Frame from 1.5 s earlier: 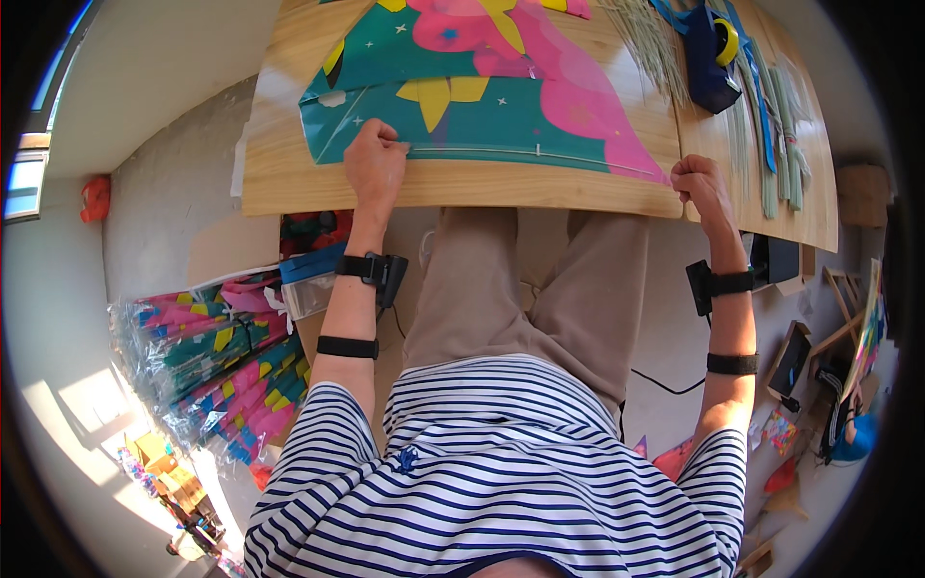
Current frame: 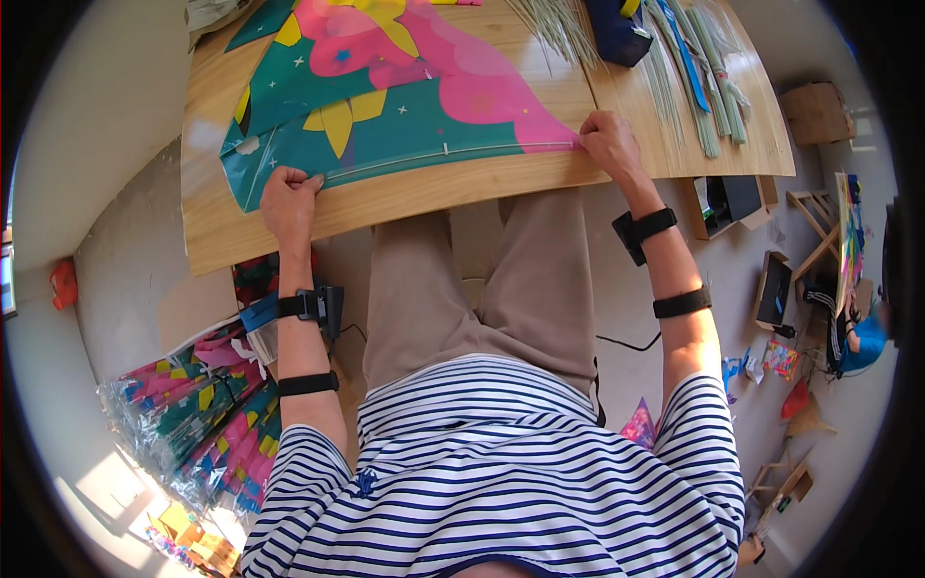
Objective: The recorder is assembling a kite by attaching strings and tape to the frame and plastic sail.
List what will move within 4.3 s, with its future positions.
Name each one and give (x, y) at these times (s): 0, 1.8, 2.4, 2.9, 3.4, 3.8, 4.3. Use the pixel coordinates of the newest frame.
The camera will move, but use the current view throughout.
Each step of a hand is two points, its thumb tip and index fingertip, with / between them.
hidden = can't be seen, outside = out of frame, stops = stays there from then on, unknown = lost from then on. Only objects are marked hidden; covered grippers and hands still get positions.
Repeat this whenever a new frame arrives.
left hand: (317, 179)/(303, 182) (318, 179)/(304, 183) (314, 178)/(302, 183) (445, 178)/(438, 153) (560, 186)/(567, 147) stops

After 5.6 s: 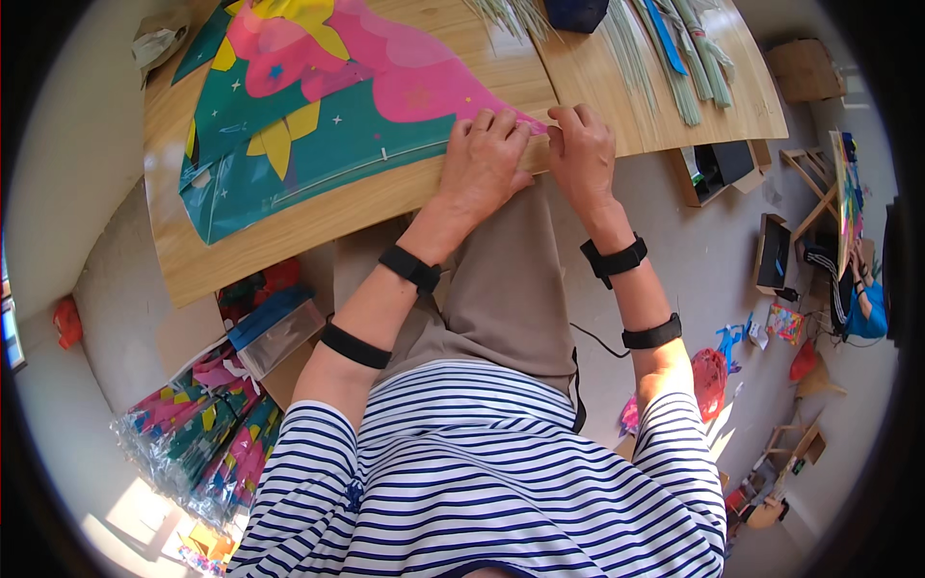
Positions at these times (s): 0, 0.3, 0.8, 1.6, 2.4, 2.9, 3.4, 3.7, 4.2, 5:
thin pale kite rod: (389, 156) (388, 157) (388, 156) (389, 155) (401, 149) (408, 147) (409, 143) (410, 143) (401, 148) (397, 148)
left hand: (523, 175)/(529, 131) (524, 174)/(530, 126) (505, 184)/(501, 130) (508, 183)/(505, 130) (421, 230)/(388, 160) (337, 250)/(297, 190) (328, 222)/(290, 183) (372, 233)/(334, 181) (366, 235)/(331, 181) (363, 233)/(329, 180)
right hand: (552, 133)/(550, 119) (542, 154)/(537, 121) (533, 157)/(540, 122) (540, 161)/(563, 121) (493, 188)/(505, 123) (502, 181)/(511, 119) (501, 178)/(511, 117) (496, 175)/(512, 111) (401, 217)/(410, 144) (436, 198)/(456, 131)

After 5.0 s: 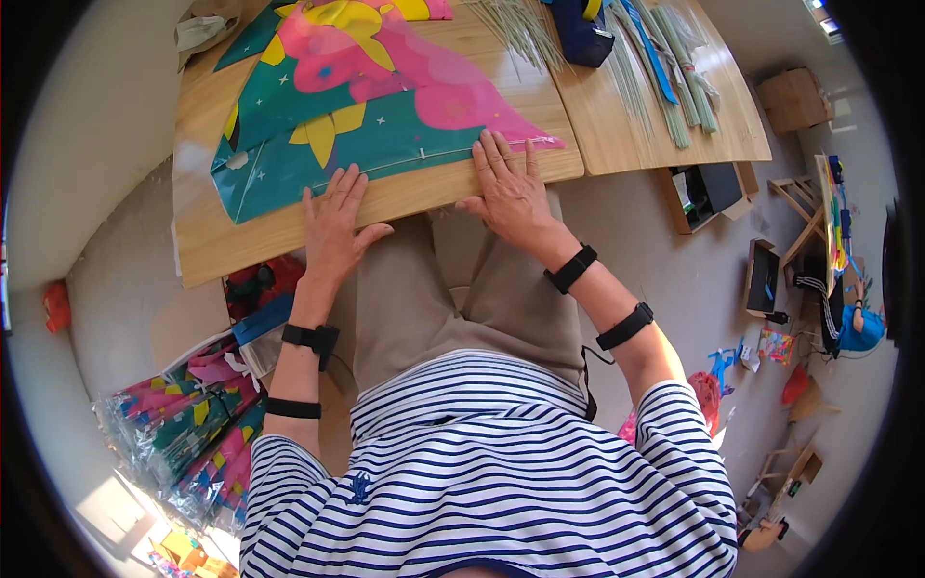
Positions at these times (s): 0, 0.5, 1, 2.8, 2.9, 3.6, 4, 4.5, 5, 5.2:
piece of clear tape: hidden hidden hidden (605, 62) (601, 71) (428, 141) (426, 150) (429, 154) stops
right hand: (460, 201)/(481, 143) (594, 88)/(609, 80) (594, 26)/(595, 34) (605, 58)/(602, 59) (605, 67)/(603, 68) (445, 144)/(445, 142) (440, 142)/(442, 145) (437, 143)/(441, 147) (439, 139)/(439, 137) (442, 145)/(441, 137)

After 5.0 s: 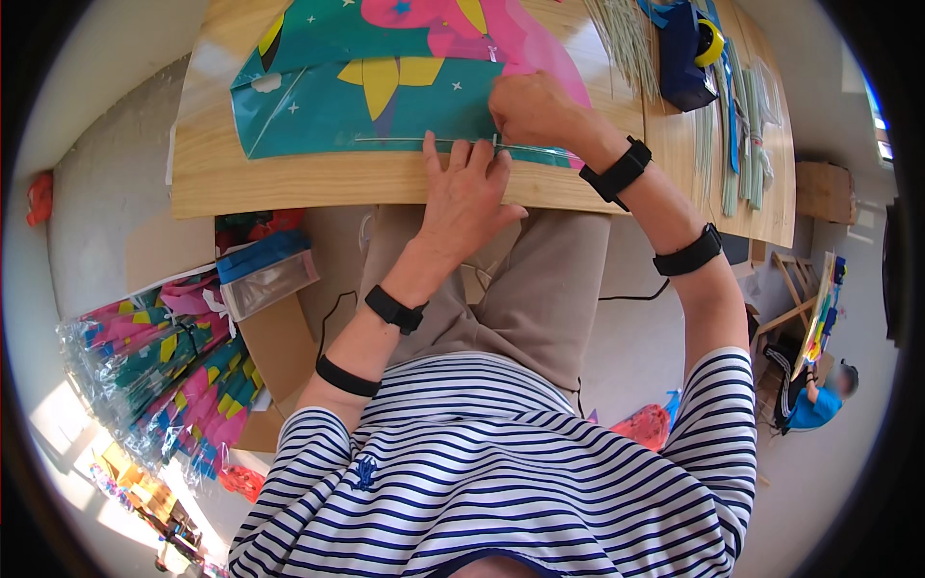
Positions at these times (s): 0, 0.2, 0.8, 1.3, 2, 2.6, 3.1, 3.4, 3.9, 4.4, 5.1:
piece of clear tape: hidden hidden hidden hidden hidden hidden (690, 95) (687, 96) (667, 127) (529, 105) (469, 128)
right hand: (510, 125)/(510, 122) (511, 132)/(512, 124) (507, 137)/(524, 131) (511, 135)/(522, 129) (702, 88)/(703, 92) (704, 78)/(698, 79) (696, 102)/(684, 104) (695, 102)/(680, 105) (677, 109)/(676, 114) (533, 103)/(537, 103) (486, 122)/(482, 125)

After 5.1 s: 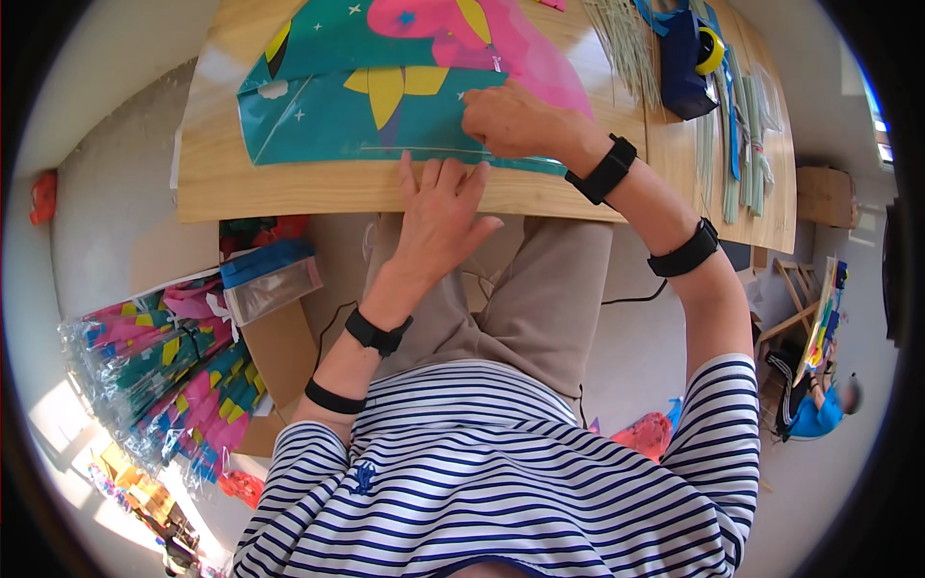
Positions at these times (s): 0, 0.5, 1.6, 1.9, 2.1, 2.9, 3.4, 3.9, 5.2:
piece of clear tape: (474, 137) (480, 142) (489, 150) (488, 150) (486, 151) (486, 147) hidden hidden hidden
left hand: (492, 223)/(487, 166) (495, 219)/(492, 160) (496, 213)/(490, 164) (495, 212)/(489, 164) (496, 214)/(491, 164) (494, 211)/(489, 161) (493, 209)/(491, 161) (492, 207)/(484, 154) (482, 219)/(481, 146)
right hand: (492, 131)/(487, 134) (492, 135)/(496, 137) (505, 140)/(514, 122) (494, 147)/(512, 135) (490, 143)/(510, 135) (485, 141)/(500, 133) (504, 133)/(512, 126) (506, 197)/(512, 140) (587, 216)/(619, 173)

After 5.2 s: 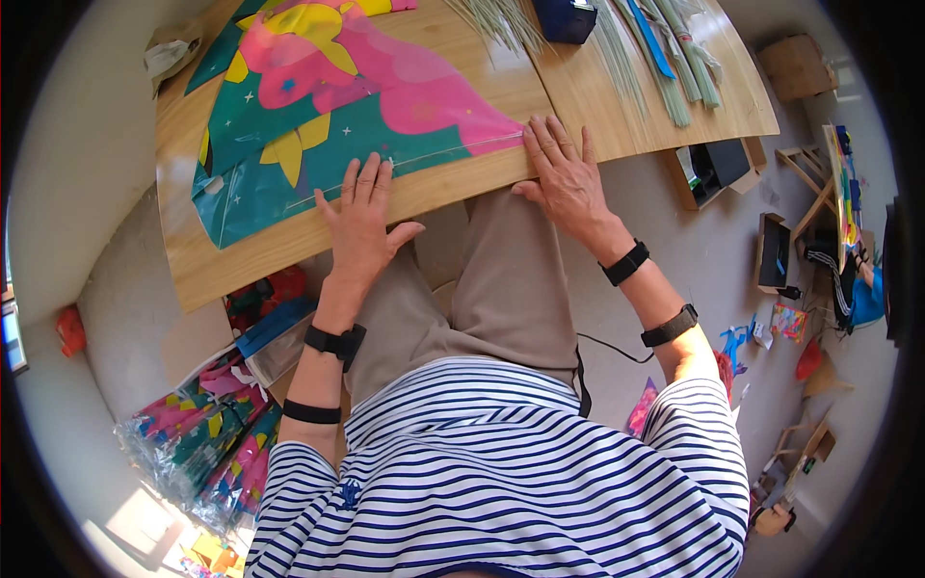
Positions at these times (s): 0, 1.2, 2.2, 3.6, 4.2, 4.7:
teal and pink plastic kite sail: (331, 108) (363, 107) (368, 108) (353, 115) (350, 115) (345, 117)
thin pale kite rod: (405, 162) (456, 149) (452, 150) (435, 156) (433, 157) (428, 158)
left hand: (418, 227)/(386, 164) (472, 215)/(443, 149) (326, 215)/(327, 200) (328, 218)/(306, 202) (330, 218)/(306, 200) unknown
right hand: (516, 183)/(531, 129) (498, 149)/(503, 115) (368, 193)/(369, 179) (341, 204)/(346, 196) stops

